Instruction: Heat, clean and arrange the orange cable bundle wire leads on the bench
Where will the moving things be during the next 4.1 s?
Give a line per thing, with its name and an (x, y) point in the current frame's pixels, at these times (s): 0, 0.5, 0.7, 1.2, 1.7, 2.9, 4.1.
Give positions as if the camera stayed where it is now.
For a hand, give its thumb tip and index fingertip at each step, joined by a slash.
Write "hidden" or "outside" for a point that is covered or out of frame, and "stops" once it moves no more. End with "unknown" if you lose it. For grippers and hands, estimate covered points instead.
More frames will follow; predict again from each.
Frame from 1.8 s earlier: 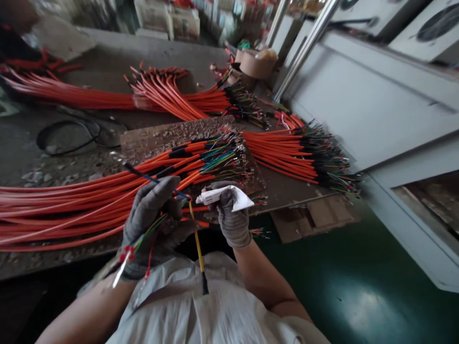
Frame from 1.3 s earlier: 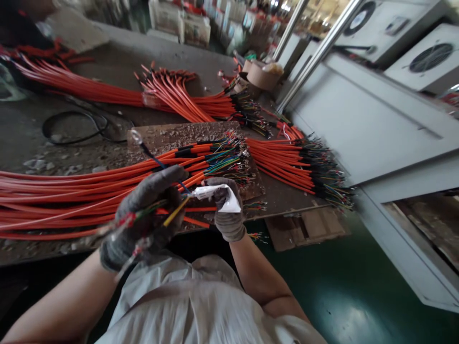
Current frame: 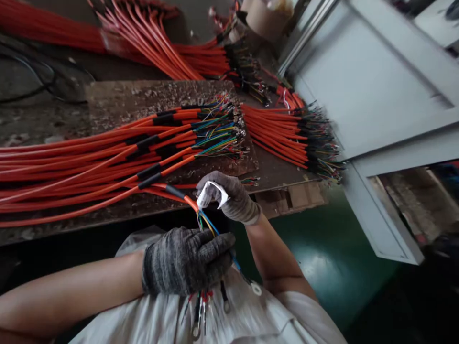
white crumpled squeeze tube: (213, 192) (222, 192) (235, 189) (280, 180) (301, 186) (187, 182) (174, 164)
orange cable with colored leads: (185, 198) (187, 196) (186, 194) (196, 180) (198, 181) hidden hidden
orange cable with colored leads: hidden hidden hidden hidden hidden (130, 202) (116, 202)
left hand: (221, 267)/(231, 257) (218, 250)/(233, 244) (224, 202)/(236, 193) (191, 183)/(191, 177) (191, 165)/(194, 157) (133, 142)/(114, 137) (81, 113)/(107, 111)
right hand: (210, 189)/(197, 191) (218, 188)/(210, 187) unknown

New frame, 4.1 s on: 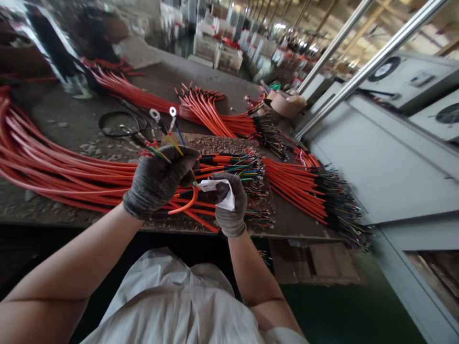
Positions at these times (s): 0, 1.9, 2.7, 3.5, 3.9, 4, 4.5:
white crumpled squeeze tube: (221, 190) (293, 207) (285, 211) (266, 203) (254, 198) (221, 187) (227, 203)
orange cable with colored leads: (188, 204) (211, 213) (226, 209) hidden hidden hidden hidden
orange cable with colored leads: hidden hidden hidden (216, 178) (204, 176) (204, 168) (188, 204)
left hand: (195, 157)/(198, 156) (183, 217)/(180, 214) (222, 215)/(226, 202) (241, 174)/(237, 173) (247, 158)/(242, 153) (247, 146)/(238, 144) (195, 180)/(200, 180)
right hand: (213, 186)/(211, 181) (289, 197)/(273, 184) (288, 201)/(274, 197) unknown

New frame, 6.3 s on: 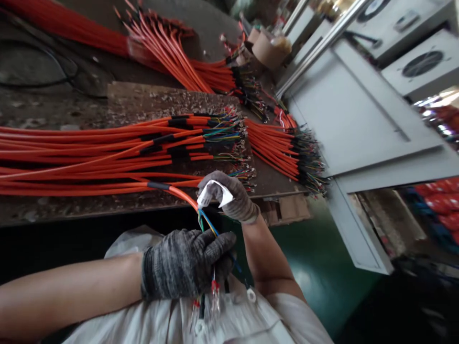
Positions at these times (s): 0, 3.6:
white crumpled squeeze tube: (215, 192) (212, 167)
left hand: (225, 269)/(237, 246) (210, 115)/(216, 118)
right hand: (214, 191)/(203, 190) (211, 159)/(190, 160)

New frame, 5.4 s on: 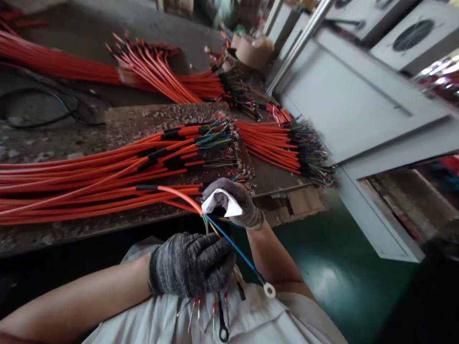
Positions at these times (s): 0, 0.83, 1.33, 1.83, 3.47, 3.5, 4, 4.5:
white crumpled squeeze tube: (222, 200) (262, 178) (284, 166) hidden (215, 164) (215, 162) (189, 174) (188, 163)
orange cable with colored leads: (182, 196) (196, 184) (203, 177) (198, 188) hidden hidden hidden hidden
orange cable with colored leads: hidden hidden hidden hidden (160, 174) (159, 173) (152, 181) (150, 177)
left hand: (227, 271)/(237, 261) (216, 178)/(218, 159) (186, 182)/(187, 179) (200, 177)/(201, 170) (155, 136)/(152, 136) (150, 144)/(149, 141) (171, 215)/(136, 164) (131, 143)/(139, 129)

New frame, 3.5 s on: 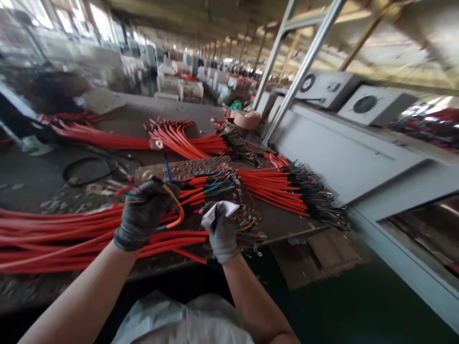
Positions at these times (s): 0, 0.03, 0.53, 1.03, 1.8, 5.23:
white crumpled squeeze tube: (219, 211) (219, 210) (197, 223) (197, 213) (213, 230) (243, 211)
orange cable with colored leads: (176, 223) (175, 222) (170, 229) (169, 226) (173, 238) hidden
left hand: (175, 195)/(173, 194) (172, 201)/(170, 198) (181, 260)/(162, 217) (160, 202)/(165, 190) (203, 272)/(214, 250) (218, 188)/(212, 189)
right hand: (218, 203)/(207, 205) (218, 203)/(207, 205) (190, 220)/(183, 217) (196, 202)/(188, 204) (200, 232)/(197, 225) (236, 202)/(214, 193)

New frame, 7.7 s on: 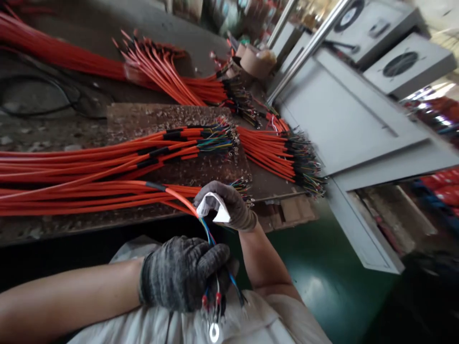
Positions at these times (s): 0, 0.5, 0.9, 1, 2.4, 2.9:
white crumpled squeeze tube: (214, 204) (218, 206) (261, 185) (275, 177) (254, 158) (252, 153)
orange cable with colored leads: hidden (188, 199) (192, 185) (193, 180) hidden hidden
orange cable with colored leads: hidden hidden hidden hidden (193, 163) (196, 150)

